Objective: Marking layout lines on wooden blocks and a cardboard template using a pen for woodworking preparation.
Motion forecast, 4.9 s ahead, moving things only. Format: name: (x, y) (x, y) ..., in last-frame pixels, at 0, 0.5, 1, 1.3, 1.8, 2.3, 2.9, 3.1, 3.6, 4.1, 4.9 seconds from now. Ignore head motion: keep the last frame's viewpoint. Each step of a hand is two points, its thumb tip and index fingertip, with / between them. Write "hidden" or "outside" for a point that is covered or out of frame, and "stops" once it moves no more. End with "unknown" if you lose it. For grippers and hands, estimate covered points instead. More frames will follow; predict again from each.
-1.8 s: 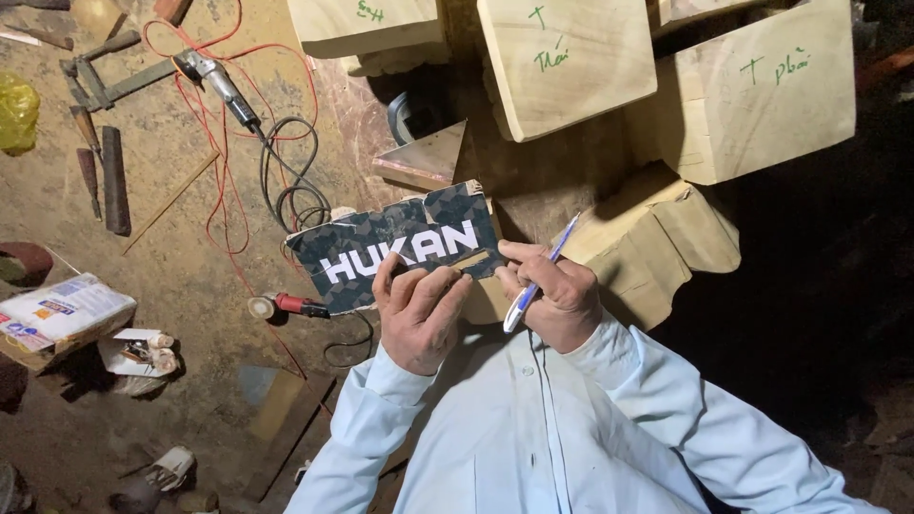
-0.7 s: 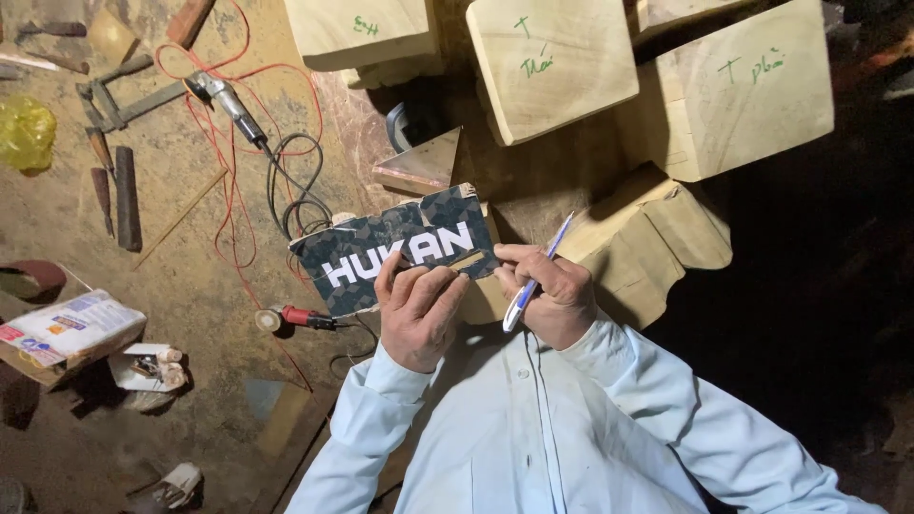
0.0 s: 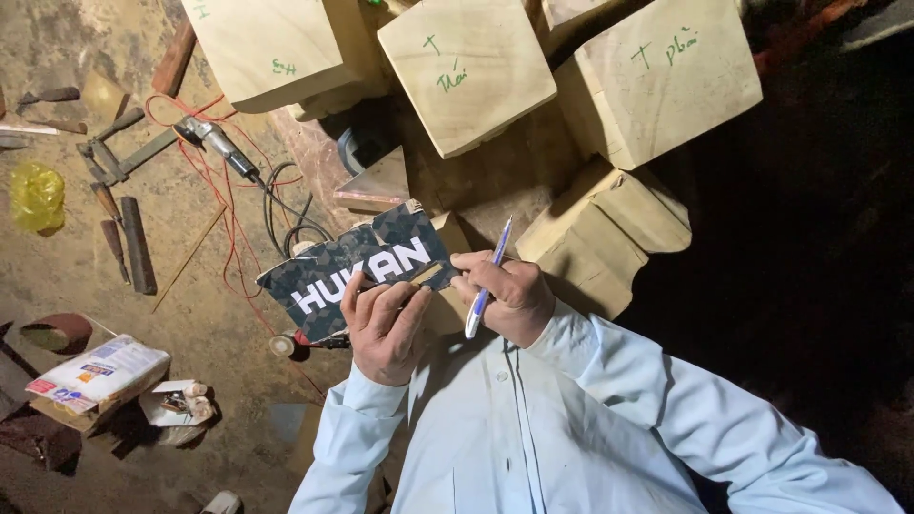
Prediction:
blue and white pen: (488, 278) (487, 282) (489, 283) (481, 272) (466, 284) (459, 286) (446, 275) (436, 276) (377, 300) (388, 307) (409, 321)
left hand: (423, 305)/(430, 297) (421, 303)/(434, 296) (422, 304)/(434, 297) (423, 304)/(435, 296) (384, 338)/(405, 325) (427, 353)/(430, 344) (403, 308)/(419, 283) (391, 298)/(407, 282) (324, 310)/(345, 311) (372, 326)/(387, 329) (422, 317)/(435, 306)
right hand: (459, 275)/(481, 292) (461, 273)/(482, 295) (464, 274)/(484, 297) (448, 273)/(472, 288) (423, 291)/(432, 264) (409, 293)/(427, 258) (416, 288)/(430, 259) (416, 284)/(433, 257) stops

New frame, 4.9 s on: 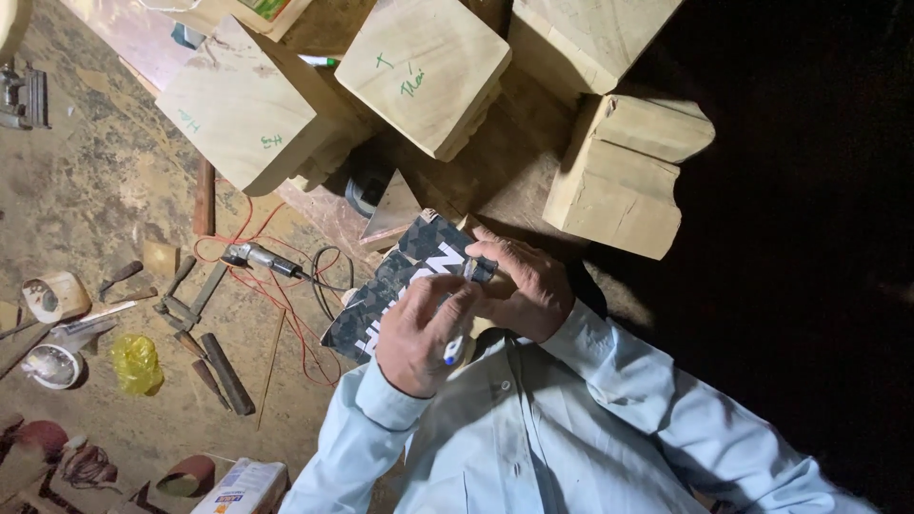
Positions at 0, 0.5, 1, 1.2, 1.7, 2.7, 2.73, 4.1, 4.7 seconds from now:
blue and white pen: (461, 317) (449, 315) (436, 324) (434, 328) (427, 339) (433, 338) (431, 339) (466, 320) (437, 309)
left hand: (472, 308)/(480, 293) (468, 302)/(477, 288) (454, 311)/(465, 302) (456, 313)/(468, 299) (452, 318)/(461, 309) (447, 326)/(454, 317) (447, 324)/(454, 315) (475, 307)/(478, 298) (465, 294)/(472, 284)

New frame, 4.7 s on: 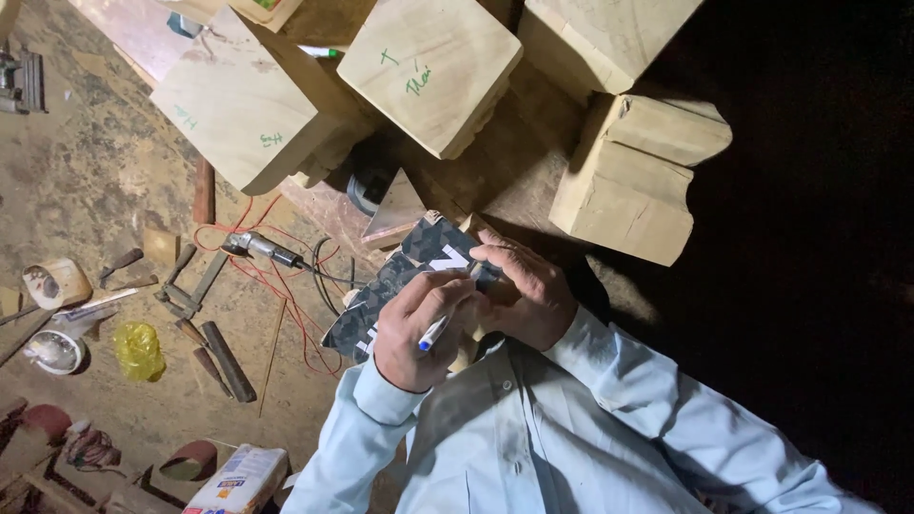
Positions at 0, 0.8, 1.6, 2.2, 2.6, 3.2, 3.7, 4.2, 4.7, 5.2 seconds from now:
blue and white pen: (441, 318) (428, 333) (438, 335) (451, 342) (444, 330) (419, 332) (436, 332) (427, 334) (442, 326) (392, 273)
left hand: (470, 303)/(477, 292) (446, 322)/(452, 317) (456, 323)/(458, 317) (475, 325)/(474, 307) (473, 312)/(483, 298) (443, 321)/(453, 318) (457, 322)/(460, 316) (450, 324)/(459, 315) (473, 312)/(479, 295) (400, 282)/(386, 289)

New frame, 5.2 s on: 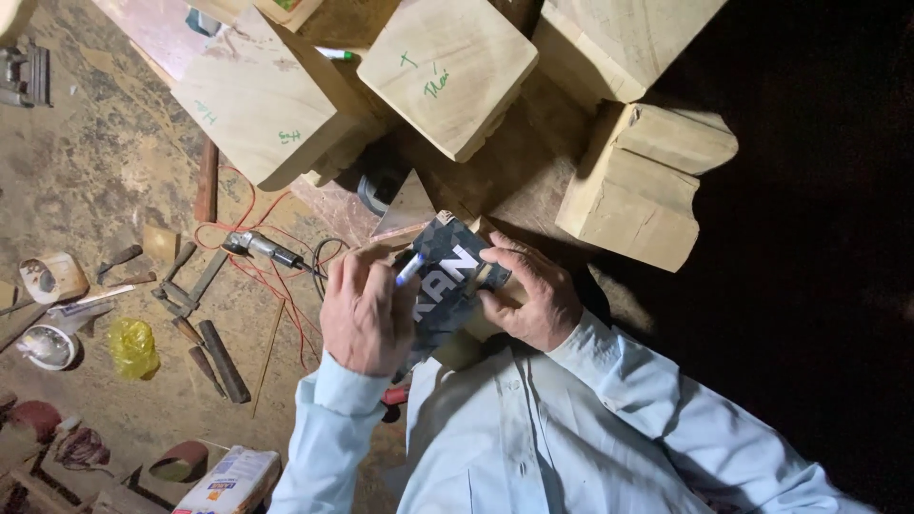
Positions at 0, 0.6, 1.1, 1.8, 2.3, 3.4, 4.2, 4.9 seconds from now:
HUKAN cardboard template: (428, 293) (330, 368) (694, 216) (808, 271) (772, 280) (813, 212) (757, 257) (715, 422)
blue and white pen: (406, 271) (238, 362) (467, 355) (827, 349) (812, 305) (831, 220) (789, 263) (741, 437)
carved wooden block with plain top: (474, 314) (474, 314) (474, 314) (474, 314) (474, 314) (473, 342) (479, 298) (479, 298)
left hand: (413, 280)/(399, 287) (288, 351)/(290, 356) (485, 350)/(430, 336) (774, 456)/(778, 322) (761, 389)/(763, 377) (489, 379)/(392, 342) (499, 331)/(447, 319) (499, 333)/(430, 313)
right hand: (479, 289)/(485, 253) (497, 377)/(487, 290) (773, 192)/(745, 108) (836, 252)/outside (843, 227)/(802, 235) outside/(878, 167) (874, 186)/(813, 208) (796, 418)/(771, 407)

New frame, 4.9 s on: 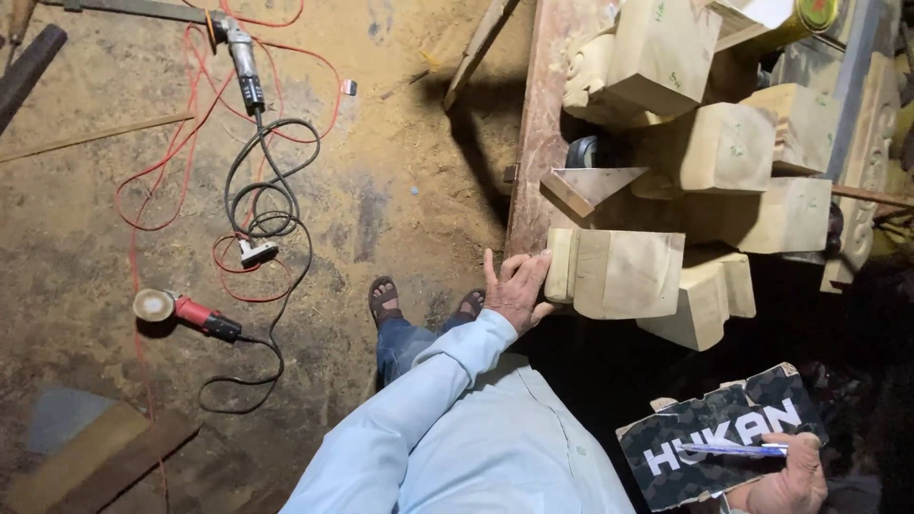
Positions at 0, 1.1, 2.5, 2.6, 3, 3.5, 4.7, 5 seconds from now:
HUKAN cardboard template: (721, 437) (763, 444) (821, 351) (822, 343) (761, 301) (781, 314) (762, 306) (746, 302)
blue and white pen: (738, 450) (777, 455) (827, 361) (823, 352) (848, 345) (849, 308) hidden hidden
carved wooden block with plain top: (614, 273) (621, 244) (607, 236) stops
carved wooden block with curved profile: (700, 300) (700, 300) (700, 300) (700, 300) (700, 300) (700, 300) (690, 294) (746, 304)
left hand: (553, 311)/(548, 253) (560, 286)/(568, 214) (766, 353)/(760, 349) (776, 345)/(761, 350) (773, 337)/(764, 325) (731, 321)/(724, 315) (707, 331)/(701, 308) (698, 323)/(694, 302)
right hand: (812, 434)/(768, 436) (843, 450)/(801, 452) (867, 343)/(832, 352) (869, 331)/(835, 343) (838, 325)/(829, 327) (812, 305)/(815, 292) (727, 286)/(723, 283) (729, 313)/(723, 303)

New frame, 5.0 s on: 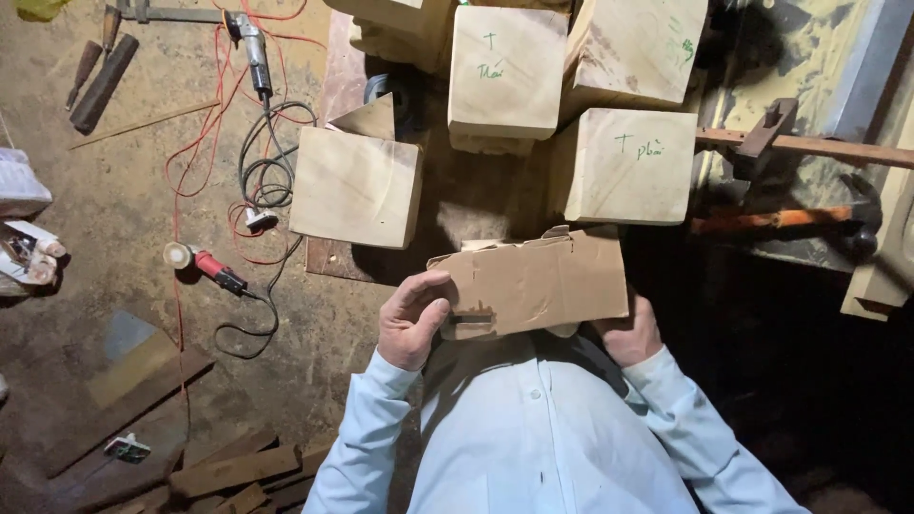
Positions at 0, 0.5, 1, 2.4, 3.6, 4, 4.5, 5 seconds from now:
HUKAN cardboard template: (528, 284) (526, 288) (530, 276) (579, 279) (583, 291) stops
carved wooden block with curved profile: (521, 286) (509, 304) (526, 306) stops
left hand: (446, 301)/(444, 275) (442, 296)/(447, 270) (447, 271)/(434, 237) (494, 303)/(482, 271) (483, 318)/(479, 292) stops
right hand: (593, 311)/(593, 299) (604, 300)/(602, 308) (606, 282)/(585, 266) (633, 280)/(635, 279) (643, 302)/(635, 286) stops

